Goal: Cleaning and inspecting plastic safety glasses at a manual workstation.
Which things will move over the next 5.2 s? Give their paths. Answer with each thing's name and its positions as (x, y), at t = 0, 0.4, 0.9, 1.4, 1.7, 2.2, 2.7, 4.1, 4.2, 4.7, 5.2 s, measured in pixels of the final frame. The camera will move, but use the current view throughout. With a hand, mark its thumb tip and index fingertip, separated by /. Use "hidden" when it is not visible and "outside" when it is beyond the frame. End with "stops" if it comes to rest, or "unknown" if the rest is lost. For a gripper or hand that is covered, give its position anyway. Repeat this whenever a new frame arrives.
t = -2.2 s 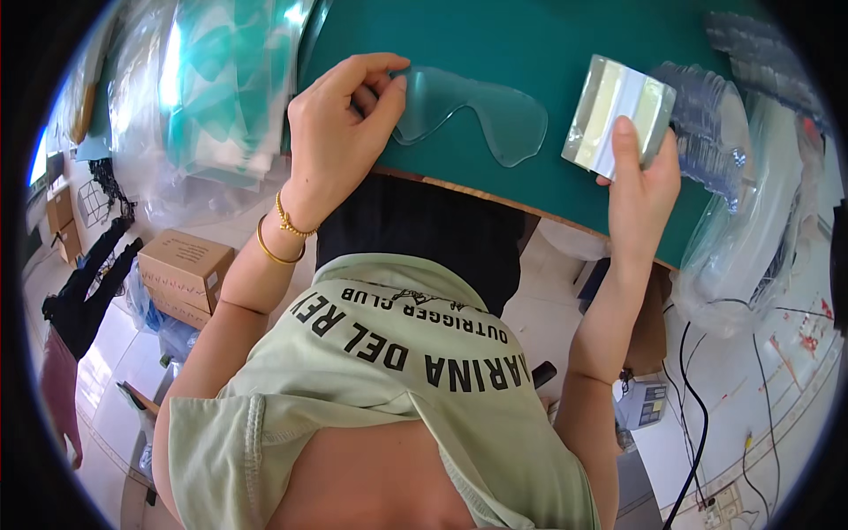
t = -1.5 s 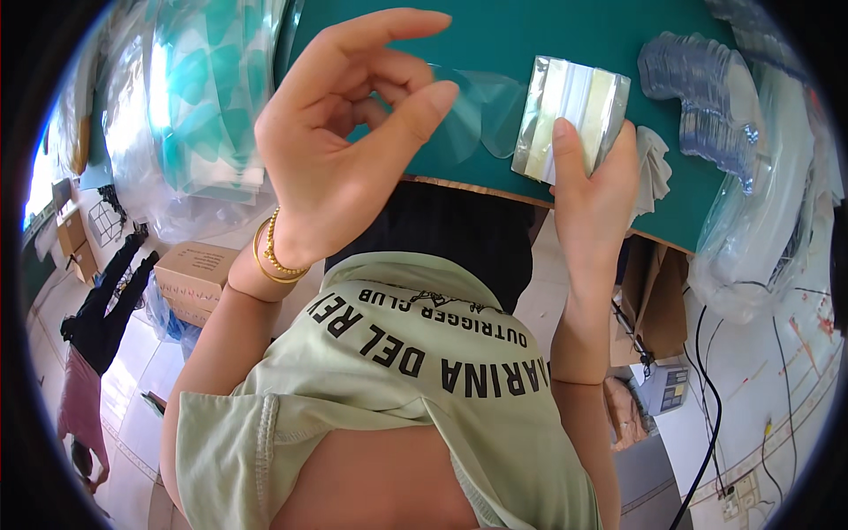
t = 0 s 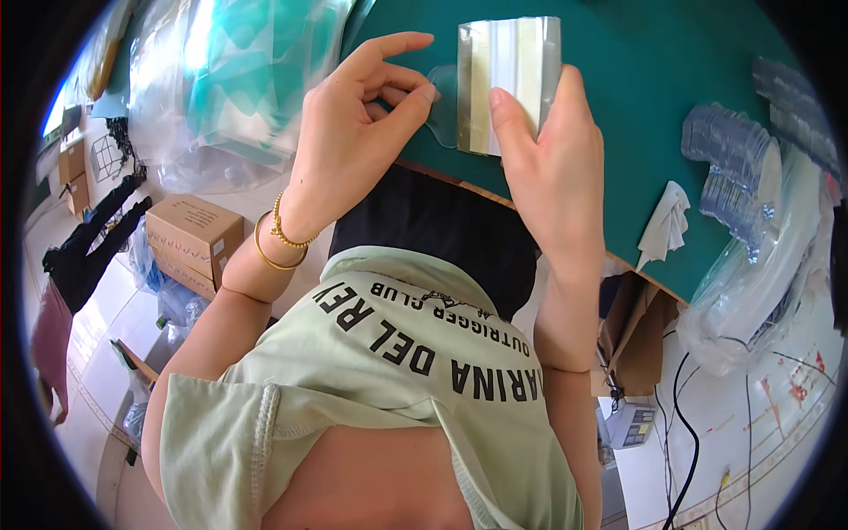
yellow and white plastic-wrapped squeegee: (507, 85) (518, 84) (596, 93) (637, 68) stops
white wiping cloth: (665, 224) (665, 224) (665, 224) (665, 224) (665, 224) (665, 224) (665, 224) (486, 105) (527, 96) (461, 113) (561, 156)
clear safety goggle lens: (447, 106) (447, 106) (447, 106) (529, 106) (560, 27) outside stops
clear safety goggle lens: hidden hidden hidden hidden (765, 185) (767, 184) (765, 190) (522, 110) (510, 110) (531, 110) (539, 119)
translucent goggle-shaped film: (445, 103) (447, 103) (447, 103) (526, 108) (560, 24) outside stops
left hand: (425, 95)/(428, 50) (423, 95)/(426, 50) (394, 112)/(398, 68) (488, 113)/(500, 65) (499, 17)/outside outside outside (454, 143)/(488, 72) (454, 141)/(486, 71) (460, 139)/(483, 77) (454, 145)/(478, 80)
right hand: (503, 96)/(538, 101) (510, 91)/(547, 99) (601, 96)/(601, 96) (743, 198)/(718, 189) (766, 211)/(785, 181) (787, 229)/(802, 208) (774, 210)/(782, 194) (511, 123)/(507, 108) (533, 117)/(531, 106) (472, 131)/(477, 124) (565, 165)/(572, 163)

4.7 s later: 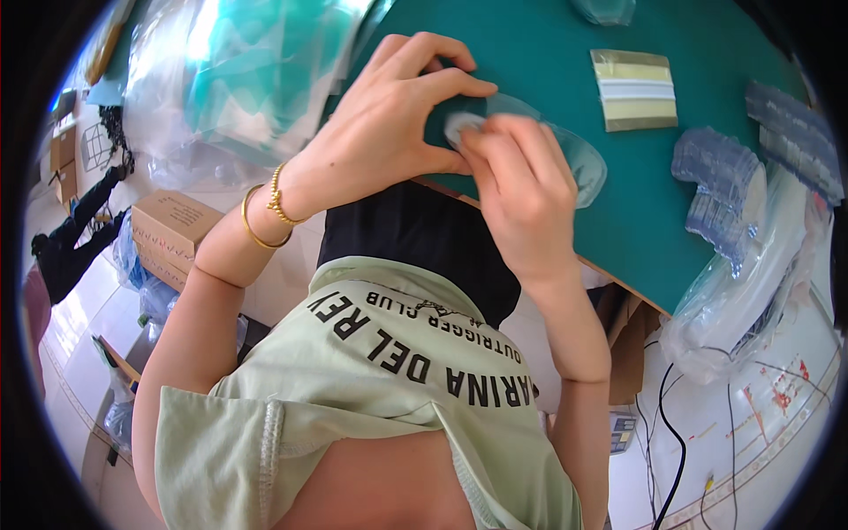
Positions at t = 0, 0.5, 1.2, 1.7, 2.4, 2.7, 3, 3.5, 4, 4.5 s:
white wiping cloth: (465, 130) (556, 175) (655, 244) stops
translucent goggle-shaped film: hidden hidden hidden hidden outside hidden hidden hidden outside (505, 274)
left hand: (459, 153)/(486, 94) (453, 159)/(481, 97) (455, 176)/(465, 72) (175, 85)/(179, 58) outside unknown
right hand: (471, 146)/(478, 140) (558, 183)/(565, 181) (688, 226)/(701, 215) (300, 63)/(291, 33) (267, 56)/(268, 30) unknown

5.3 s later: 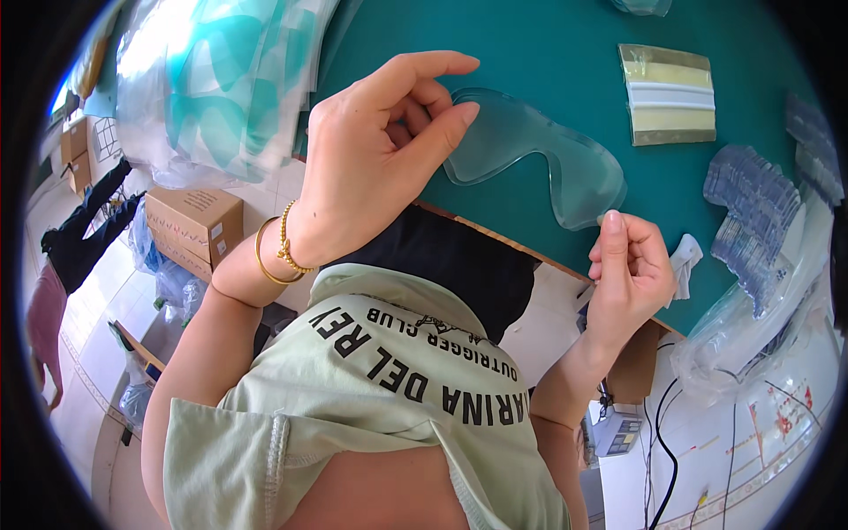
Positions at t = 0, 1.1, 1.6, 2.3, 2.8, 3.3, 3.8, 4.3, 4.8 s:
yellow and white plastic-wrapped squeegee: (669, 95) (669, 95) (669, 95) (669, 95) (682, 83) (711, 240) (643, 209) (621, 219) (590, 174)
translucent goggle-shaped film: (537, 143) (539, 146) (543, 144) (552, 146) (559, 150) (567, 158) (522, 141) (520, 143) (525, 177)
right hand: (613, 212)/(606, 222) (612, 208)/(605, 219) (615, 199)/(612, 219) (655, 148)/(669, 110) (650, 66)/(746, 113) (716, 236)/(729, 227) (637, 209)/(670, 204) (615, 223)/(639, 205) (590, 187)/(610, 172)

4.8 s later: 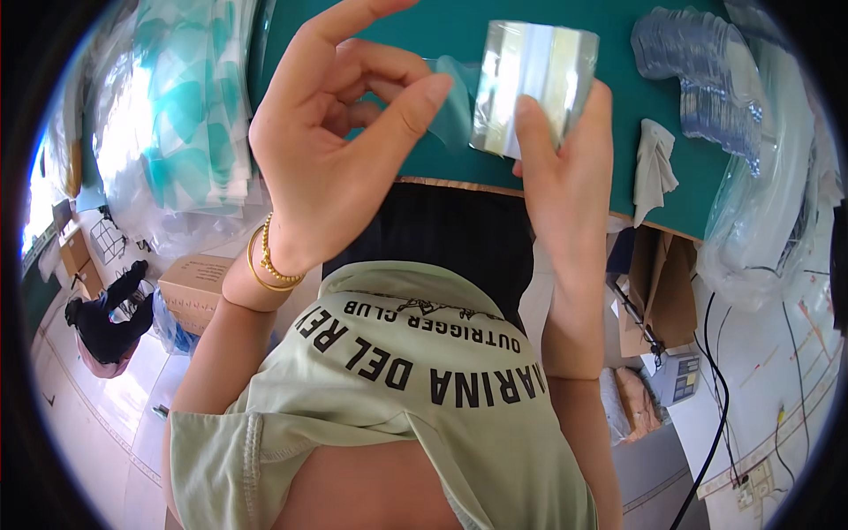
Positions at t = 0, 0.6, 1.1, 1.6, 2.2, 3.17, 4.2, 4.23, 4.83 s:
yellow and white plastic-wrapped squeegee: (534, 91) (564, 102) (513, 55) (426, 70) (370, 104) outside stops
white wiping cloth: (653, 168) (653, 168) (653, 168) (653, 168) (653, 168) (653, 168) (495, 127) (440, 125) (438, 85)
clear safety goggle lens: (457, 101) (457, 101) (457, 101) (457, 101) (457, 101) outside hidden hidden hidden
clear safety goggle lens: hidden hidden hidden hidden hidden (723, 81) (456, 90) (449, 86) (443, 102)
translucent goggle-shaped film: (454, 97) (442, 87) (430, 87) (378, 112) (479, 95) outside hidden hidden hidden
left hand: (425, 87)/outside (380, 95)/(351, 28) (357, 108)/(338, 54) (354, 115)/(341, 62) (335, 124)/(328, 70) outside (374, 147)/(364, 73) (376, 146)/(367, 75) (385, 152)/(384, 79)
right hand: (538, 100)/(558, 88) (560, 110)/(572, 92) (509, 59)/(526, 51) (433, 86)/(466, 71) (386, 125)/(416, 102) (746, 107)/(752, 82) (523, 130)/(515, 102) (480, 132)/(464, 106) (458, 77)/(466, 66)

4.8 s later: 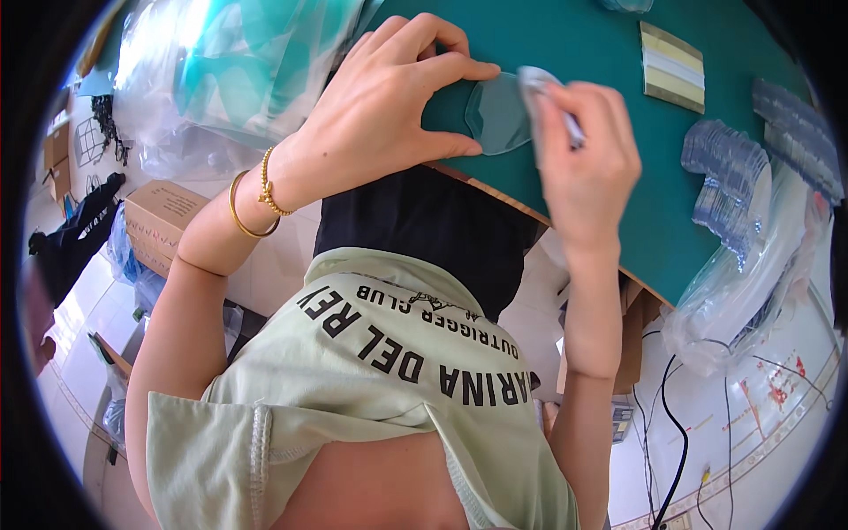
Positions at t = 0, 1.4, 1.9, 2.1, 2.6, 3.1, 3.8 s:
white wiping cloth: (543, 103) (663, 221) stops
clear safety goggle lens: (510, 113) (533, 117) stops
translucent goggle-shaped film: hidden (269, 40) (249, 18) outside outside (527, 231) (533, 112)
left hand: (452, 137)/(486, 73) (204, 52)/(199, 28) (204, 35)/outside (212, 44)/outside (262, 7)/outside (441, 218)/(444, 189) (472, 88)/(470, 64)
right hand: (547, 101)/(559, 95) outside outside outside outside (605, 236)/(596, 214) (606, 160)/(596, 177)

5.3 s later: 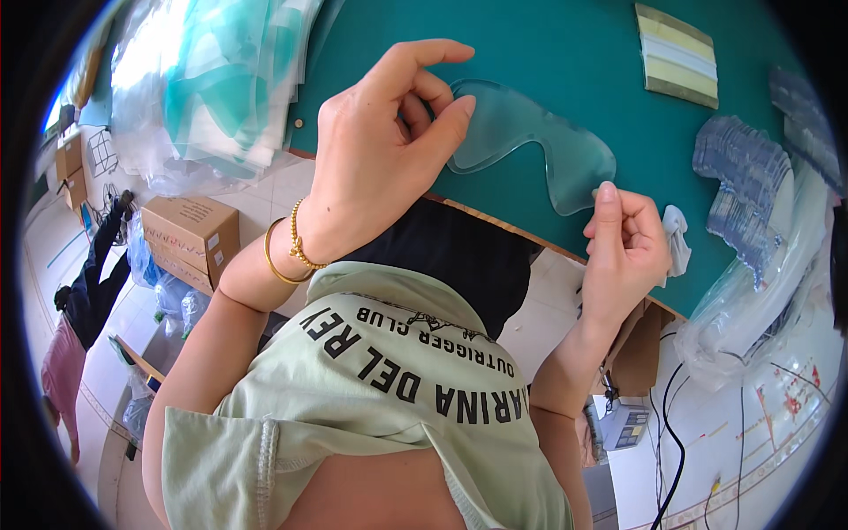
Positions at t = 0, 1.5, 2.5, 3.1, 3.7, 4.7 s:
yellow and white plastic-wrapped squeegee: (678, 56) (668, 103) (639, 201) (684, 190) (563, 119) (526, 108)
translucent goggle-shaped film: (537, 131) (543, 143) (572, 183) (546, 145) (483, 132) (456, 134)
left hand: (458, 106)/(463, 57) (475, 118)/(479, 75) (538, 157)/(575, 83) (469, 119)/(476, 42) (440, 118)/(445, 49) (441, 124)/(442, 58)
right hand: (609, 184)/(599, 201) (656, 89)/(715, 96) (639, 187)/(661, 182) (688, 178)/(694, 169) (552, 111)/(601, 114) (513, 103)/(566, 99)

